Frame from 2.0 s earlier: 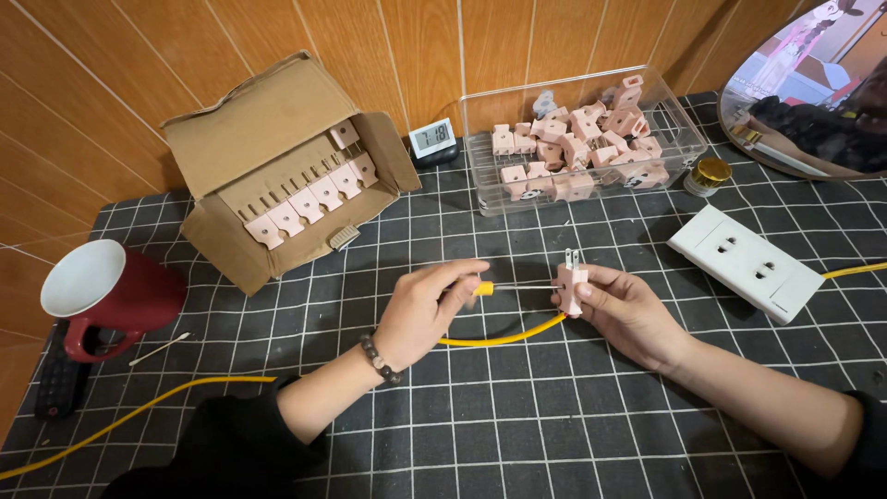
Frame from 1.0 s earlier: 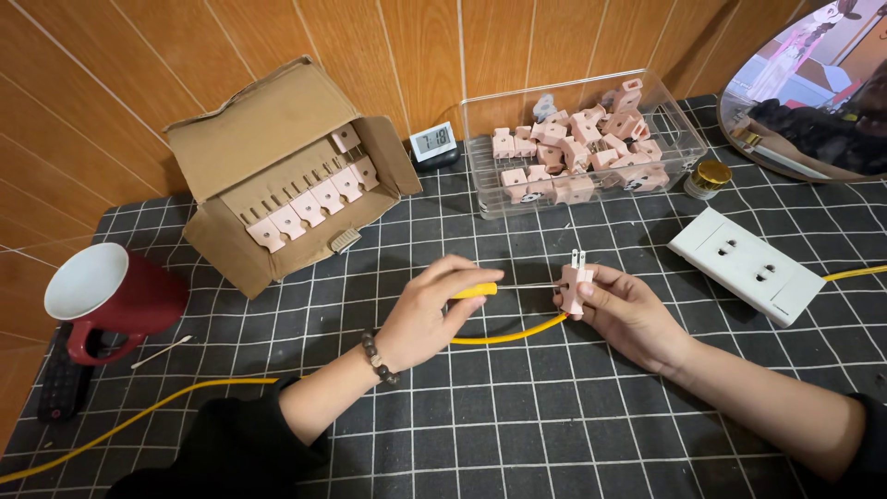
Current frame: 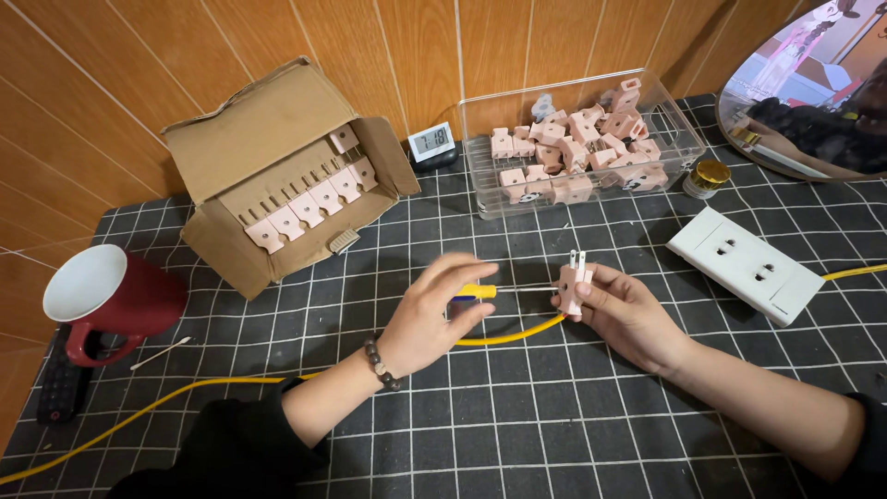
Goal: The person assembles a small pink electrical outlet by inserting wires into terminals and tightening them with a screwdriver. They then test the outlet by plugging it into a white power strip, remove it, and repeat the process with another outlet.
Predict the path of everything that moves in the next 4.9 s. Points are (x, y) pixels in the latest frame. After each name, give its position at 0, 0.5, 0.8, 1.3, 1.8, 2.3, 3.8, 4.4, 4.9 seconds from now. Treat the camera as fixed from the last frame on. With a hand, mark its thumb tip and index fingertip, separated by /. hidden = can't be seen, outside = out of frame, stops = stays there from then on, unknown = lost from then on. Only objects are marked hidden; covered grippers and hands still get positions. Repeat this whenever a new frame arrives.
yellow and blue screwdriver: (488, 291) (488, 289) (489, 291) (487, 293) (489, 294) (490, 304) (501, 355) (489, 330) (492, 306)
pink plug cover with screw hole: (567, 291) (568, 290) (569, 289) (568, 291) (568, 289) (559, 270) (520, 251) stops
pink plug base shell: (579, 291) (581, 290) (581, 289) (580, 291) (581, 288) (587, 286) (599, 226) stops
metal plug prong: (572, 259) (575, 259) (576, 258) (576, 260) (577, 260) hidden hidden (569, 288) (563, 284)
metal plug prong: (582, 259) (585, 259) (586, 258) (587, 260) (588, 258) (603, 262) hidden (585, 273) (582, 279)
left hand: (490, 303)/(494, 263) (480, 294)/(492, 271) (481, 300)/(497, 273) (478, 287)/(487, 282) (489, 301)/(494, 280) (491, 311)/(501, 298) (508, 357)/(502, 347) (508, 344)/(502, 316) (489, 309)/(504, 292)
right hand: (574, 285)/(556, 272) (573, 283)/(556, 268) (574, 282)/(557, 270) (574, 285)/(559, 274) (576, 282)/(562, 275) (580, 278)/(574, 271) (582, 280)/(571, 276) stops

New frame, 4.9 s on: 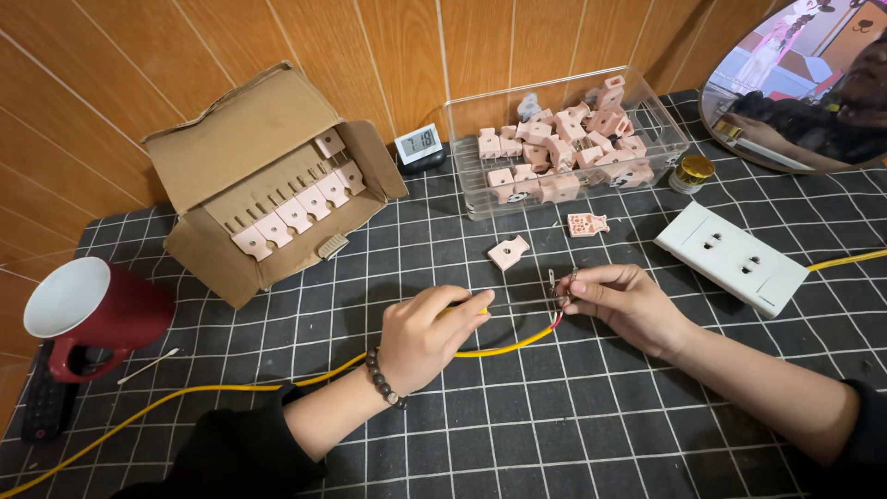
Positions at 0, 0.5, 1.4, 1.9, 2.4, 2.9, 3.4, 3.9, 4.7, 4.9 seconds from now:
yellow and blue screwdriver: (482, 309) (486, 302) (482, 303) (488, 306) (484, 302) (483, 305) (481, 318) (496, 357) (495, 327) (483, 304)
metal plug prong: (553, 284) (552, 287) (551, 286) (550, 291) (549, 287) (550, 288) (549, 285) (556, 283) (535, 253) (535, 253)
left hand: (479, 312)/(493, 295) (473, 308)/(495, 289) (479, 305)/(485, 285) (482, 306)/(491, 290) (476, 306)/(485, 296) (476, 302)/(486, 290) (498, 328)/(489, 304) (488, 346)/(497, 338) (495, 336)/(504, 310) (484, 312)/(492, 293)

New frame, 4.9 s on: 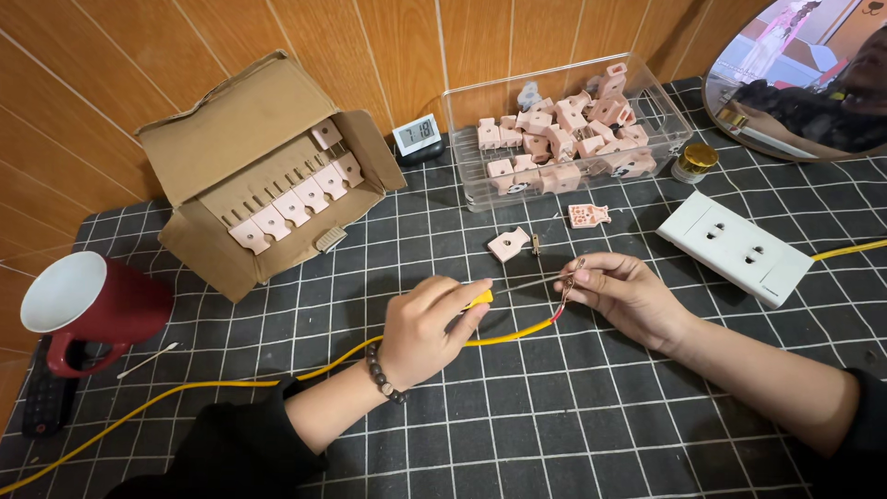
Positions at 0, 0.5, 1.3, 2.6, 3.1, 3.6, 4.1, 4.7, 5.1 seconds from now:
yellow and blue screwdriver: (484, 297) (484, 295) (484, 302) (501, 350) (469, 287) (486, 397) (495, 445) (477, 368) (467, 346)
pink plug base shell: (588, 215) (588, 215) (588, 215) (588, 215) (588, 215) (588, 215) (588, 215) (584, 218) (559, 318)
metal plug prong: (572, 274) (573, 276) (567, 282) (575, 278) (582, 279) (547, 331) (541, 416) (537, 358) (515, 341)
yellow cable: (263, 384) (263, 384) (261, 382) (260, 381) (258, 376) (263, 350) stops
left hand: (484, 305)/(492, 285) (476, 298)/(491, 286) (477, 304)/(490, 294) (497, 350)/(500, 335) (460, 294)/(462, 280) (520, 379)/(520, 351) (534, 409)/(534, 403) (516, 354)/(520, 352) (508, 335)/(518, 332)
right hand: (577, 272)/(566, 262) (578, 273)/(567, 263) (567, 282)/(562, 272) (584, 258)/(567, 266) (585, 257)/(569, 261) (551, 345)/(533, 301) (546, 423)/(512, 331) (561, 288)/(574, 222) (558, 337)/(546, 302)

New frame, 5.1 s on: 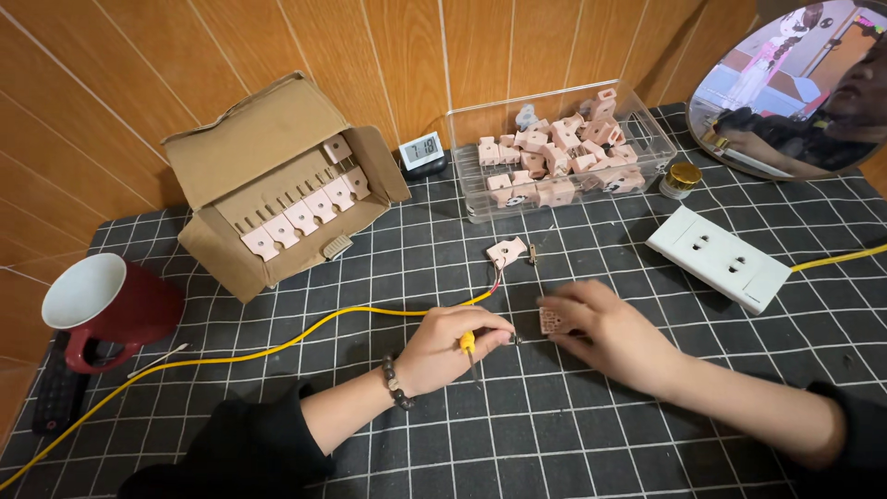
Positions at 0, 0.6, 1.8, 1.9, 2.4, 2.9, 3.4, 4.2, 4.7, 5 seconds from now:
yellow and blue screwdriver: (468, 342) (464, 354) (481, 368) (480, 362) (501, 307) (493, 309) (499, 319) (499, 313) (500, 316) (471, 278)
pink plug base shell: (554, 320) (550, 347) (546, 356) (547, 350) (575, 293) (575, 291) (570, 295) (571, 295) (573, 295) (556, 290)
metal plug prong: (513, 338) (530, 345) (528, 356) (531, 351) (557, 281) (556, 281) (552, 283) (551, 282) (553, 283) (541, 282)
left hand: (507, 332)/(516, 330) (512, 347)/(522, 343) (512, 353)/(517, 354) (513, 349)/(516, 343) (496, 318)/(506, 292) (491, 318)/(495, 302) (498, 330)/(521, 316) (510, 330)/(510, 305) (495, 326)/(515, 309) (468, 280)/(474, 264)
right hand: (553, 339)/(542, 305) (534, 372)/(538, 364) (534, 369)/(519, 346) (534, 364)/(522, 342) (561, 296)/(558, 281) (562, 296)/(562, 277) (558, 303)/(557, 283) (559, 300)/(557, 285) (559, 298)/(558, 280) (548, 296)/(541, 286)

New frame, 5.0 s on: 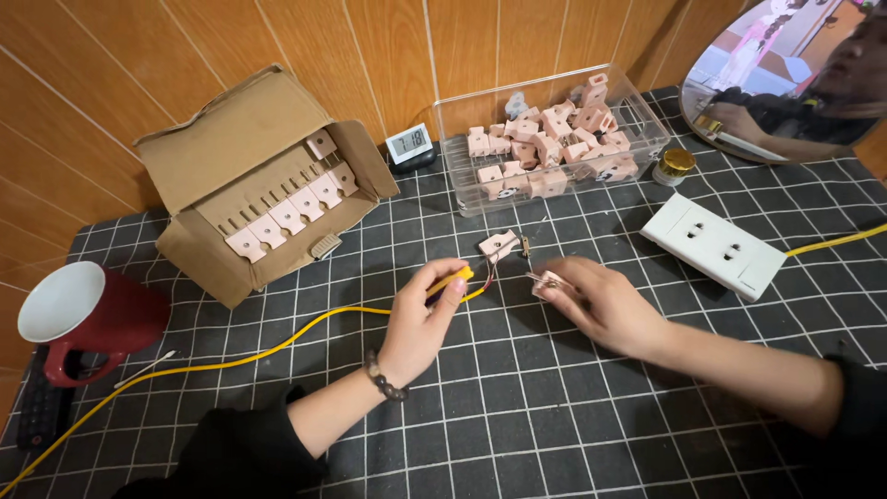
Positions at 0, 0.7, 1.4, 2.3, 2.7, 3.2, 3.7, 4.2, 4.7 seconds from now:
yellow and blue screwdriver: (463, 276) (470, 298) (493, 357) (495, 363) (496, 357) (486, 339) (476, 295) (483, 300) (497, 308)
pink plug base shell: (550, 286) (538, 347) (554, 295) (536, 352) (536, 354) (544, 341) (569, 271) stops
metal plug prong: (525, 247) (501, 339) (509, 352) (521, 340) (519, 344) (523, 328) (560, 258) (553, 261) (551, 265)
metal plug prong: (535, 277) (521, 337) (551, 278) (526, 337) (524, 338) (534, 323) (574, 256) (567, 259) (562, 261)
left hand: (459, 278)/(465, 261) (483, 304)/(484, 294) (494, 343)/(497, 343) (502, 348)/(516, 349) (500, 347)/(513, 350) (499, 341)/(508, 327) (481, 305)/(479, 288) (483, 305)/(488, 292) (501, 323)/(508, 311)
right hand: (541, 291)/(534, 281) (527, 347)/(523, 348) (546, 292)/(533, 294) (530, 356)/(512, 354) (528, 360)/(512, 355) (536, 348)/(534, 349) (561, 271)/(549, 256) (555, 278)/(544, 259) (556, 286)/(543, 266)

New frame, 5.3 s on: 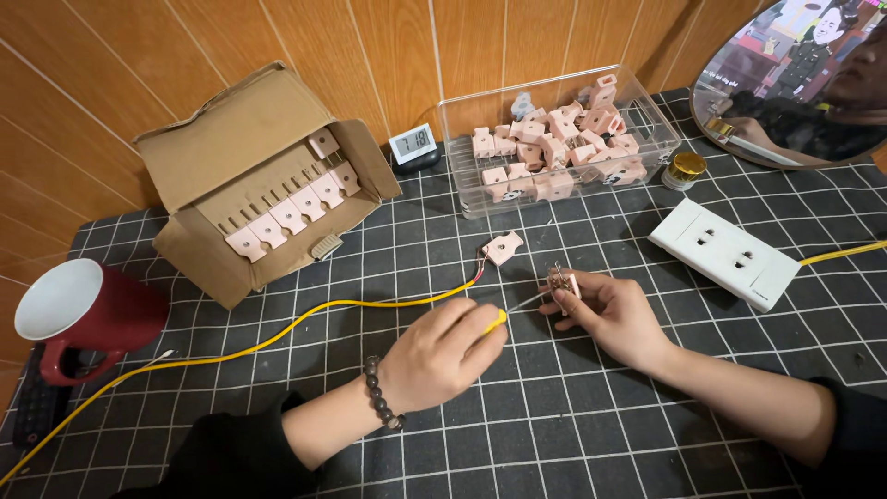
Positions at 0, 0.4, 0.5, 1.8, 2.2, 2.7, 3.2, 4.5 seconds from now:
yellow and blue screwdriver: (498, 319) (504, 320) (496, 316) (461, 290) (460, 297) stops
pink plug cover with screw hole: (502, 248) (502, 248) (502, 248) (553, 273) (531, 335) (522, 378) (516, 341) (521, 340)
pink plug base shell: (564, 286) (567, 285) (566, 284) (584, 272) (568, 298) (561, 306) (538, 342) (536, 341)
metal plug prong: (554, 273) (556, 274) (555, 273) (579, 253) (558, 276) (551, 284) hidden hidden
metal plug prong: (563, 270) (564, 271) (563, 271) (591, 253) (572, 273) (563, 281) (539, 320) hidden
left hand: (500, 324)/(494, 330) (505, 338)/(517, 327) (504, 338)/(515, 305) (462, 305)/(462, 292) (510, 361)/(522, 343) (517, 405)/(533, 361) (521, 372)/(515, 343) (528, 369)/(520, 336)
right hand: (556, 296)/(543, 278) (554, 293)/(549, 271) (554, 292)/(549, 271) (581, 265)/(560, 260) (565, 295)/(542, 290) (556, 303)/(543, 315) (546, 342)/(510, 340) (546, 340)/(507, 326)

